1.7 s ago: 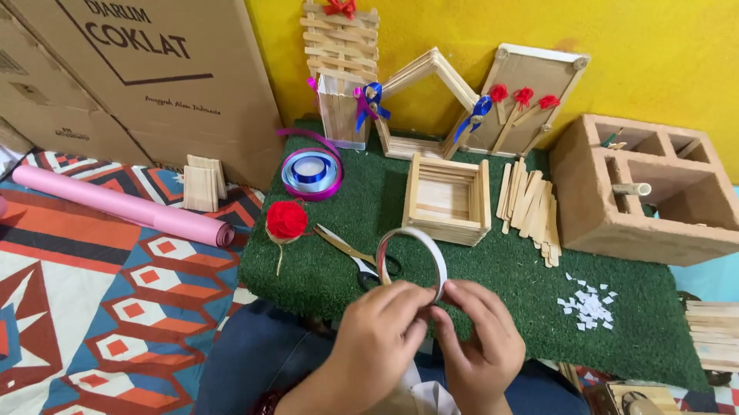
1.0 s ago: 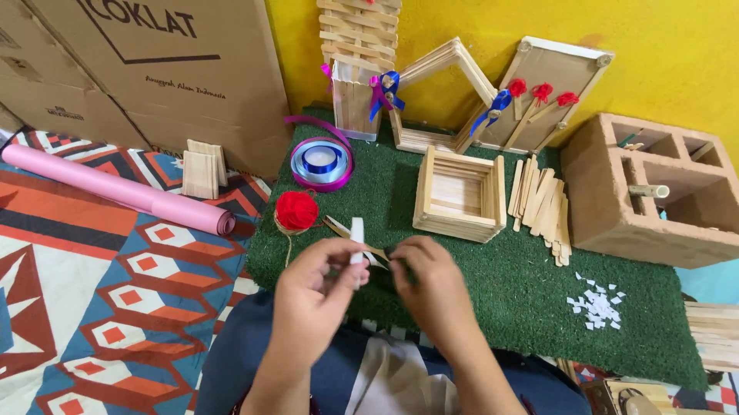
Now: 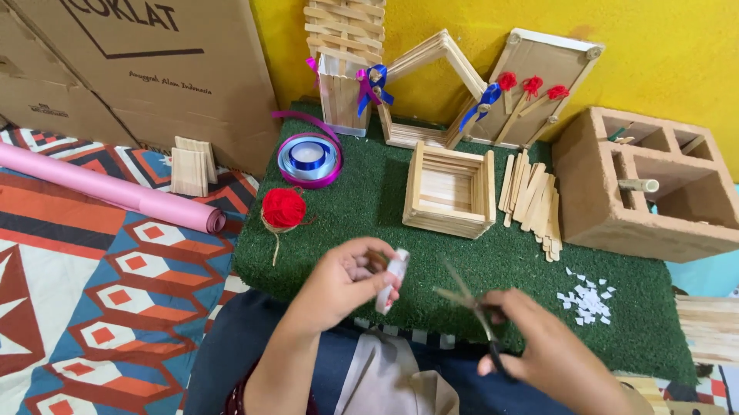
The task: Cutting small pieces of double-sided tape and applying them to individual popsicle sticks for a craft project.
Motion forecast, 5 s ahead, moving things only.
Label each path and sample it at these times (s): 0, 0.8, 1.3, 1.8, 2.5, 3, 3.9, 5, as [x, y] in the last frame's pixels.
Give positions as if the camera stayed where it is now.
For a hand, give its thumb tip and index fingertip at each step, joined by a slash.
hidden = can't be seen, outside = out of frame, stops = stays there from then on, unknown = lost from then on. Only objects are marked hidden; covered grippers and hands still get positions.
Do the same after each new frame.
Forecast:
white double-sided tape roll: [391, 282] [404, 313] [404, 315] [399, 303] [439, 327] [449, 332] [391, 271] [352, 238]
black-handled scissors: [476, 308] [460, 317] [457, 316] [478, 289] [474, 272] stops
wooden popsicle stick: hidden hidden hidden hidden hidden hidden [516, 201] [527, 215]
left hand: [391, 284]/[398, 258] [411, 316]/[422, 295] [410, 319]/[421, 299] [396, 312]/[411, 275] [438, 337]/[455, 298] [448, 339]/[464, 293] [406, 272]/[405, 223] [403, 263]/[410, 229]
right hand: [472, 371]/[480, 307] [488, 347]/[469, 314] [468, 352]/[472, 316] [485, 328]/[497, 276] [466, 316]/[472, 305] [471, 308]/[478, 300] [537, 226]/[548, 211] [576, 246]/[574, 219]

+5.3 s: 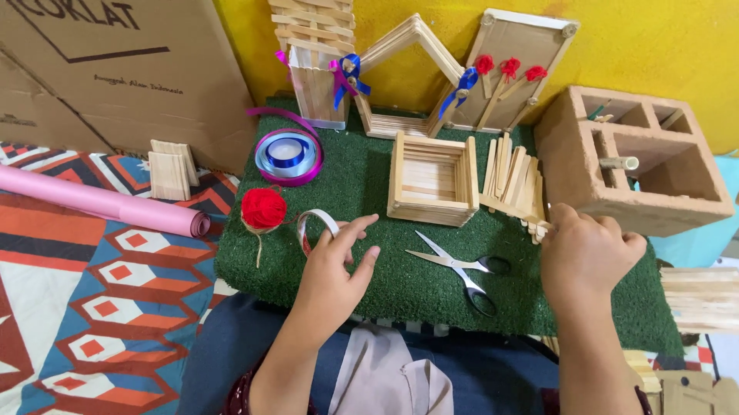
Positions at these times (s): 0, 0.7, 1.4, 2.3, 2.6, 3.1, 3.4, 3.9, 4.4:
white double-sided tape roll: [320, 235] [317, 235] [347, 202] [345, 201] [351, 200] [329, 209] [309, 216] [333, 222] [335, 222]
wooden popsicle stick: [508, 210] [507, 226] hidden [502, 225] [511, 224] [427, 271] [397, 268] [399, 275] [393, 275]
left hand: [374, 256]/[375, 219] [371, 253]/[370, 218] [397, 209]/[394, 187] [398, 212]/[389, 186] [400, 207]/[394, 194] [355, 222]/[332, 175] [342, 239]/[350, 204] [376, 251]/[381, 242] [377, 253]/[384, 244]
right hand: [561, 225]/[558, 219] [560, 251]/[551, 247] [474, 219]/[498, 174] [518, 249]/[531, 206] [521, 247]/[541, 203] [444, 309]/[453, 252] [422, 284]/[426, 261] [400, 251]/[397, 246] [401, 255]/[401, 252]

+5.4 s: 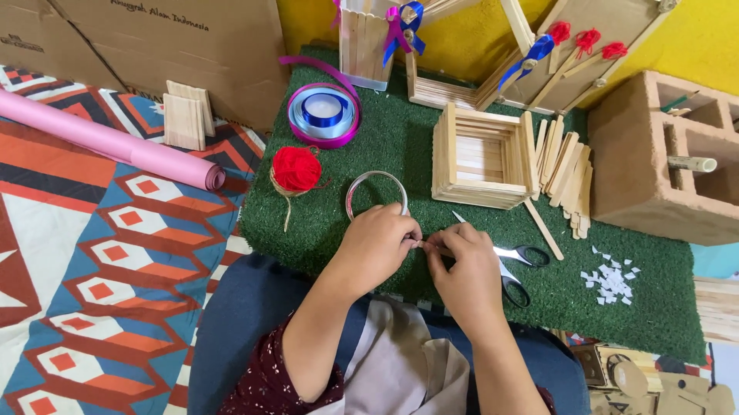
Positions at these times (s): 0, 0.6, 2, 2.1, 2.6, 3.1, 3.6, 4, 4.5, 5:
white double-sided tape roll: [376, 198] [378, 200] [432, 232] [435, 236] [429, 241] [442, 278] [443, 303] [444, 307] [451, 305] [456, 297]
black-handled scissors: [499, 252] [499, 252] [499, 252] [499, 252] [499, 255] [540, 305] [495, 317] [496, 320] [524, 299] [538, 265]
wooden popsicle stick: [436, 249] hidden [471, 255] stops
left hand: [412, 244]/[409, 245] [410, 242]/[411, 243] [437, 285]/[472, 219] [442, 282]/[469, 229] [429, 253]/[444, 231] [445, 280]/[463, 256] [454, 313]/[472, 290] [451, 316]/[471, 298] [445, 318]/[468, 302] [455, 296]/[477, 257]
right hand: [430, 247]/[429, 249] [428, 246]/[433, 244] [455, 275]/[463, 258] [455, 273]/[464, 262] [521, 300]/[524, 262] [546, 341]/[538, 286] [506, 360]/[502, 313] [522, 357]/[505, 317] [501, 346]/[533, 297] [548, 310]/[561, 269]

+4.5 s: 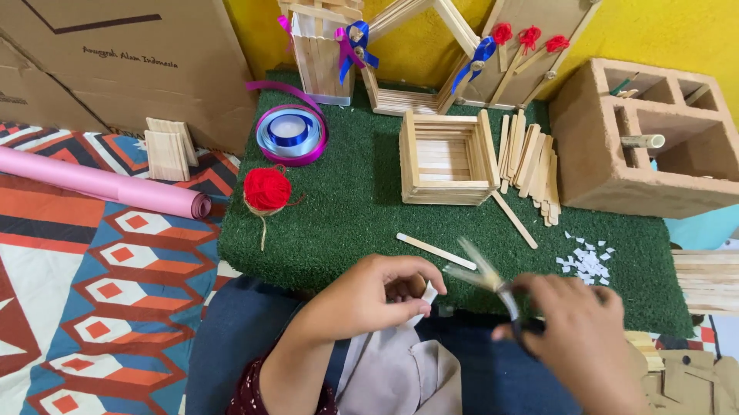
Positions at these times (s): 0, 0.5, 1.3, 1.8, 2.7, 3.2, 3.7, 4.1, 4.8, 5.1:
white double-sided tape roll: [423, 302] [428, 294] [443, 292] [364, 220] [420, 255] [422, 253] [423, 247] [307, 213] [350, 211] [367, 216]
black-handled scissors: [503, 292] [514, 257] [502, 242] stops
wooden popsicle stick: [436, 251] [436, 251] [436, 251] [448, 269] [462, 278] [463, 278] [465, 274] [450, 216] [378, 217] [378, 217]
left hand: [418, 315]/[437, 297] [426, 293]/[446, 253] [444, 296]/[445, 203] [419, 254]/[440, 222] [445, 291]/[465, 278] [449, 292]/[468, 279] [447, 287]/[467, 274] [330, 242]/[303, 188] [362, 253]/[369, 212] [384, 257]/[394, 238]
right hand: [486, 340]/[513, 289] [528, 301]/[536, 258] [489, 271]/[491, 269] [488, 288]/[487, 268] [484, 281]/[487, 278] [482, 282]/[489, 276] [484, 277]/[490, 258] [476, 249]/[481, 236] [460, 248]/[466, 237] [443, 263]/[442, 249]

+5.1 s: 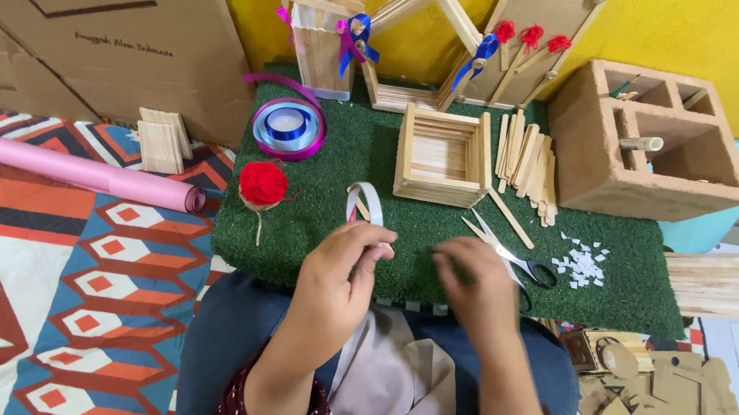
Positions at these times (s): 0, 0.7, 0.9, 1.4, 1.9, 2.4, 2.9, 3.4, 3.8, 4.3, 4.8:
white double-sided tape roll: [365, 213] [376, 229] [388, 238] [407, 253] [396, 247] [387, 243] [401, 254] [420, 277] [419, 288] [425, 312] [430, 318]
black-handled scissors: [501, 250] [501, 250] [510, 258] [510, 254] [510, 254] [510, 254] [510, 254] [513, 259] [543, 287] [480, 325] [480, 329]
wooden popsicle stick: hidden hidden hidden hidden hidden [524, 176] [473, 245] [480, 246] stops
left hand: [381, 255]/[391, 237] [371, 257]/[382, 250] [389, 260]/[401, 248] [404, 271]/[412, 223] [397, 261]/[404, 245] [391, 257]/[392, 240] [403, 266]/[408, 247] [423, 281]/[433, 259] [427, 282]/[437, 263] [434, 318]/[447, 298] [437, 330]/[451, 314]
right hand: [440, 262]/[440, 248] [488, 256]/[498, 239] [511, 297]/[517, 266] [531, 203]/[533, 200] [517, 168]/[523, 150] [534, 212]/[535, 188] [484, 283]/[485, 270] [527, 295]/[532, 272] [567, 328]/[556, 289] [497, 371]/[490, 319] [519, 370]/[492, 323]

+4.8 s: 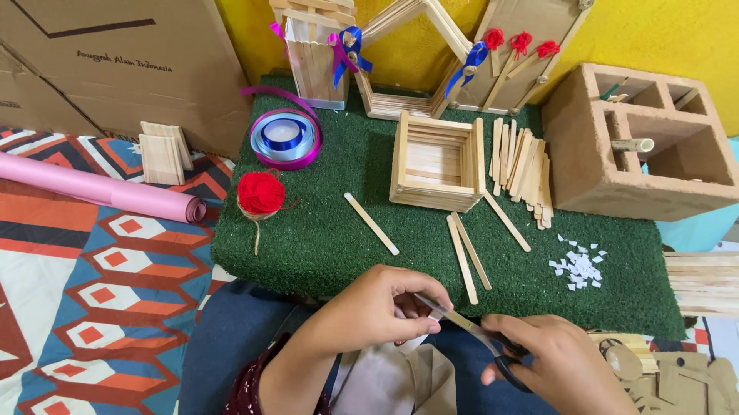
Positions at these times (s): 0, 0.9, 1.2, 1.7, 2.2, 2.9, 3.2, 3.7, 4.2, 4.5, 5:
white double-sided tape roll: [425, 319] [432, 312] [441, 317] [453, 322] [418, 241] [408, 247] [407, 248] [429, 250] [437, 300] [438, 298] [439, 294]
black-handled scissors: [476, 331] [516, 267] [520, 255] stops
wooden popsicle stick: [472, 250] [472, 250] [472, 250] [472, 250] [474, 239] [470, 243] [467, 247] [431, 268] [460, 301] stops
left hand: [431, 331]/[446, 315] [433, 325]/[449, 289] [443, 330]/[464, 285] [449, 343]/[471, 267] [391, 248]/[388, 208] [423, 272]/[430, 242] [424, 269]/[434, 243] [430, 264]/[430, 246] [451, 315]/[461, 301] stops
right hand: [516, 371]/[489, 325] [521, 310]/[530, 279] [466, 301]/[472, 289] [470, 291]/[477, 284] [488, 267]/[496, 248] [481, 277]/[497, 258] [476, 278]/[493, 263] [445, 300]/[464, 276] [471, 307]/[471, 301] stops

